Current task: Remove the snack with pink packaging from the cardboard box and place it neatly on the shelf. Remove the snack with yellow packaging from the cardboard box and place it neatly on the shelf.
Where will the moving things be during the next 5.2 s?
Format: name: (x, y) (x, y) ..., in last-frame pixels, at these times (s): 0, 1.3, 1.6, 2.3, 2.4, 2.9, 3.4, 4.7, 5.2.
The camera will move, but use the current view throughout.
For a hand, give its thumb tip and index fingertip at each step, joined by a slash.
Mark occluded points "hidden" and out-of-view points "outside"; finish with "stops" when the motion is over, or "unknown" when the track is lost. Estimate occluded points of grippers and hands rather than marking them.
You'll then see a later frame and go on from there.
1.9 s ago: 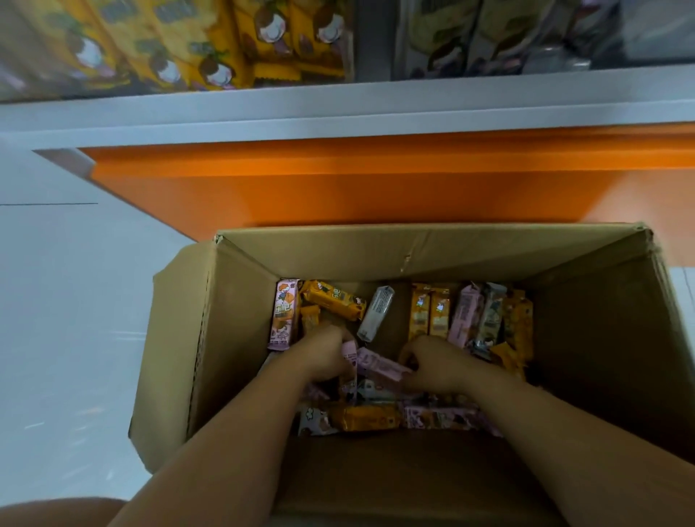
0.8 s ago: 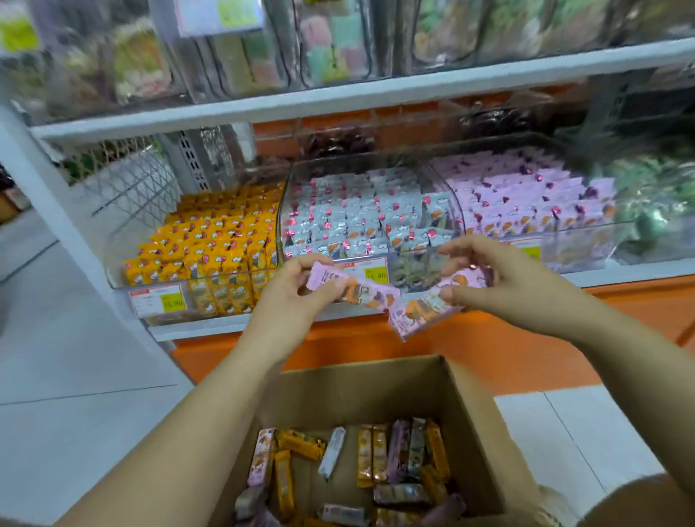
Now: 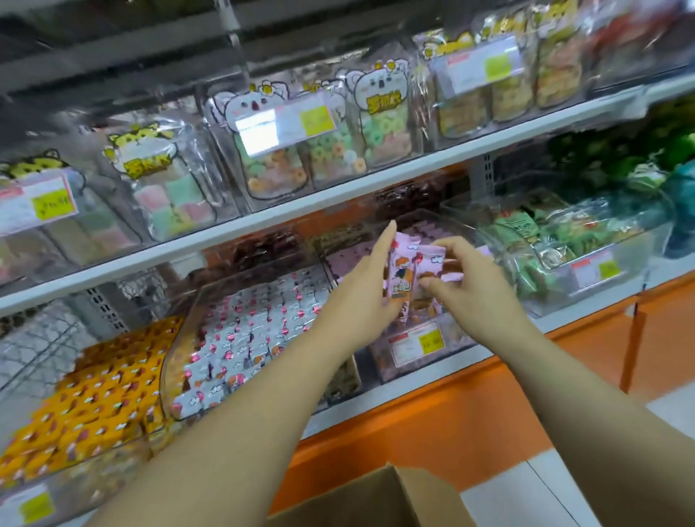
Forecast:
pink snack pack: (401, 272) (399, 291) (408, 283) (382, 303) (382, 303) hidden hidden hidden hidden
pink snack pack: (428, 272) (421, 294) (428, 292) (412, 298) (412, 298) hidden hidden hidden hidden
left hand: (402, 295)/(393, 213) (405, 294)/(398, 279) (415, 307)/(408, 294) (397, 304)/(394, 263) (381, 319)/(384, 281) outside/(234, 520) outside outside outside
right hand: (418, 274)/(422, 248) (422, 289)/(408, 278) (429, 304)/(418, 293) (423, 319)/(411, 272) (411, 341)/(395, 301) outside/(310, 497) outside outside outside

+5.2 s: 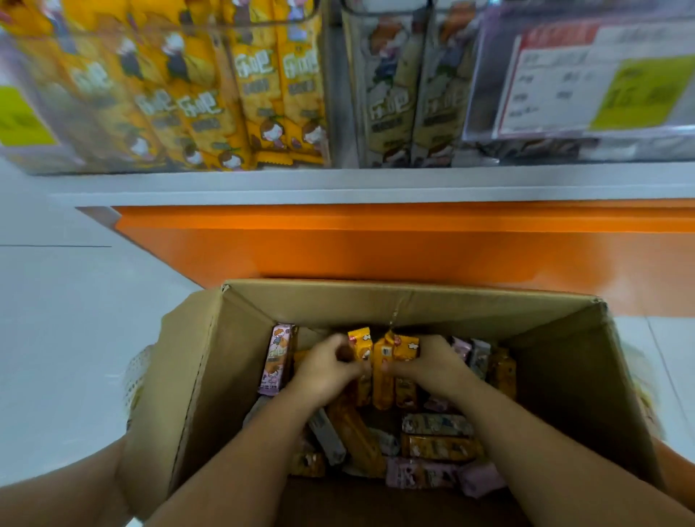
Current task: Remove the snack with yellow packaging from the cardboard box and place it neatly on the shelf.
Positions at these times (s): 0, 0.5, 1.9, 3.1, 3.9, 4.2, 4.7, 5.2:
yellow snack pack: (361, 364) (363, 359) hidden hidden hidden outside outside hidden
pair of yellow snack packs: (394, 367) (450, 395) outside hidden outside outside outside hidden
left hand: (371, 362)/(365, 350) (373, 380)/(380, 306) unknown
right hand: (379, 362)/(384, 351) (429, 399)/(426, 349) outside unknown

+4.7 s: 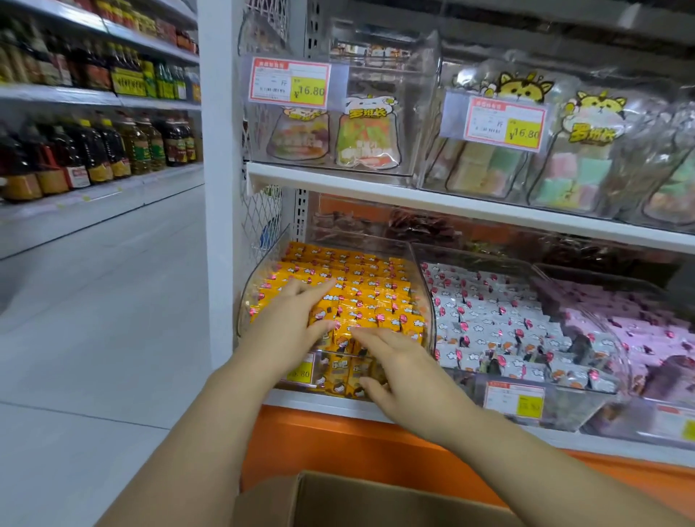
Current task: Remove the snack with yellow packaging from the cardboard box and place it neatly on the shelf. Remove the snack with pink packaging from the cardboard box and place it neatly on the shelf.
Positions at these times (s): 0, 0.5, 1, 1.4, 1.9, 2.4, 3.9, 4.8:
left hand: (336, 315)/(336, 267) (338, 330)/(325, 276) (345, 421)/(354, 387) outside/(380, 502) outside outside outside/(448, 511) outside
right hand: (354, 369)/(345, 315) (352, 385)/(343, 324) (432, 489)/(417, 443) outside outside outside outside/(467, 494) outside

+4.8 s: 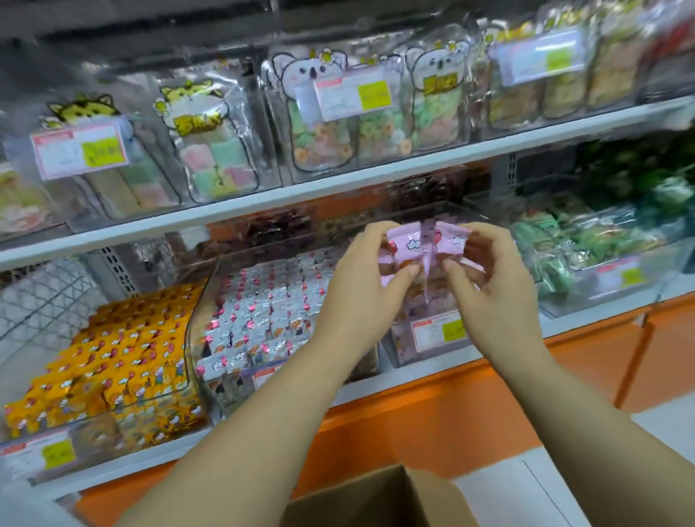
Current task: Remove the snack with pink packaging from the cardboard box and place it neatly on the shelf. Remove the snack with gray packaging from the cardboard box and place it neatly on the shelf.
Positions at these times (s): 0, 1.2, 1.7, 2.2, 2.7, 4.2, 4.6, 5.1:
pink snack pack: (406, 252) (419, 288) (419, 288) hidden hidden hidden hidden hidden
pink snack pack: (445, 248) (445, 283) (445, 283) hidden hidden hidden hidden hidden
gray snack pack: outside outside outside outside outside (277, 513) (268, 447) (214, 426)
gray snack pack: outside outside outside outside outside (299, 497) (297, 430) (245, 407)
gray snack pack: outside outside outside outside outside outside (214, 502) (199, 468)
left hand: (419, 265)/(411, 228) (415, 306)/(406, 279) (367, 357)/(369, 318) outside/(215, 513) outside outside/(255, 495) (202, 479)/(216, 429) (208, 418)/(205, 374)
right hand: (445, 258)/(450, 228) (467, 278)/(453, 251) (425, 347)/(412, 311) outside/(348, 494) outside outside/(265, 473) (261, 478)/(252, 393) (215, 455)/(205, 372)

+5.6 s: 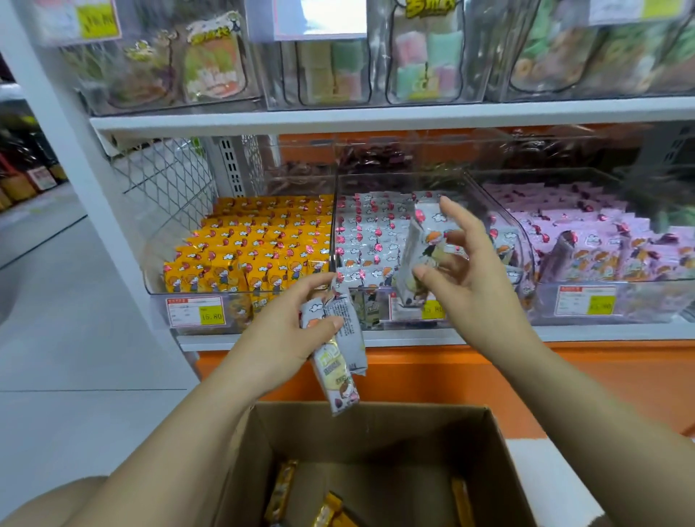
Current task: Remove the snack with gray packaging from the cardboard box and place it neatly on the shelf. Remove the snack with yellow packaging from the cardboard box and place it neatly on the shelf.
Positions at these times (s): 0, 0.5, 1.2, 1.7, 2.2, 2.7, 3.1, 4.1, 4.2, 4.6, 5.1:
gray snack pack: (350, 331) (330, 311) (344, 302) (358, 303) (380, 314) (494, 192) (479, 235) (489, 242) (489, 242) (489, 242) hidden
gray snack pack: (421, 255) (392, 238) (395, 261) (391, 253) hidden hidden hidden hidden hidden hidden hidden
gray snack pack: (330, 359) (312, 337) (322, 325) (331, 323) (349, 328) (420, 192) (461, 213) (458, 241) (458, 241) (458, 241) hidden
yellow snack pack: (281, 491) (281, 491) (281, 491) (281, 491) (281, 491) hidden hidden hidden hidden hidden (281, 459)
left hand: (344, 311)/(343, 265) (325, 294)/(321, 251) (335, 285)/(334, 245) (345, 285)/(348, 245) (365, 295)/(369, 251) (444, 178)/(435, 146) (483, 202)/(476, 188) (451, 249)/(470, 232) (420, 300)/(439, 287) (305, 425)/(318, 412) (291, 511)/(280, 466)
right hand: (415, 263)/(436, 194) (388, 240)/(387, 194) (387, 275)/(392, 240) (377, 261)/(382, 205) (365, 306)/(351, 233) (479, 201)/(490, 166) (478, 229)/(475, 206) (495, 270)/(490, 243) (486, 305)/(476, 281) (416, 433)/(408, 408) (348, 514)/(357, 484)

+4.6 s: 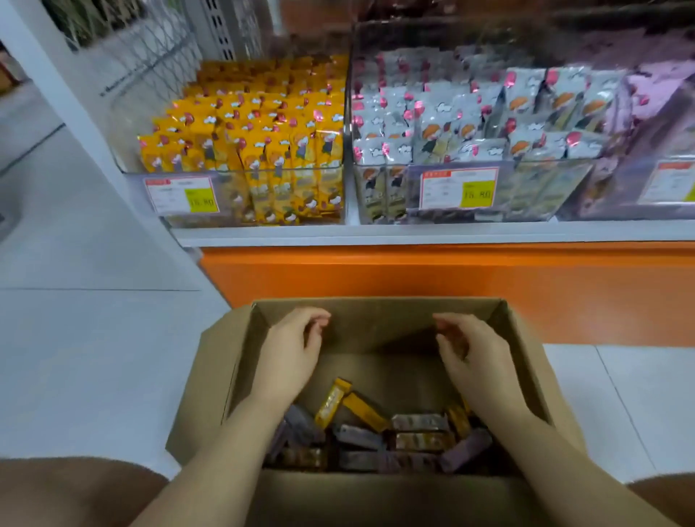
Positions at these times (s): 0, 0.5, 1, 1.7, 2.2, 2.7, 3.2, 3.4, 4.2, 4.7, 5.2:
yellow snack pack: hidden (296, 362) (334, 369) (343, 359) (351, 267) (117, 6) outside outside outside outside outside
yellow snack pack: (332, 402) (332, 402) (338, 390) (352, 388) (363, 311) (207, 112) (82, 94) (64, 92) (65, 125) (89, 127) (81, 80)
yellow snack pack: (366, 412) (366, 412) (361, 408) (376, 386) (404, 298) (323, 74) (234, 103) (226, 117) (236, 155) (179, 159) (179, 159)
left hand: (317, 325)/(331, 313) (307, 399)/(296, 362) (339, 404)/(321, 364) (353, 390)/(347, 363) (371, 340)/(347, 257) (239, 155)/(157, 45) (128, 120)/(33, 60) (114, 119)/(26, 60) (115, 140)/(30, 81) (112, 139)/(77, 78) (90, 119)/(36, 77)
right hand: (438, 337)/(430, 312) (361, 404)/(370, 379) (360, 400)/(362, 386) (375, 387)/(376, 366) (387, 310)/(383, 295) (339, 85)/(354, 8) (233, 140)/(245, 95) (212, 137)/(219, 25) (211, 162)/(239, 152) (90, 109)/(83, 39) (60, 18)/(88, 5)

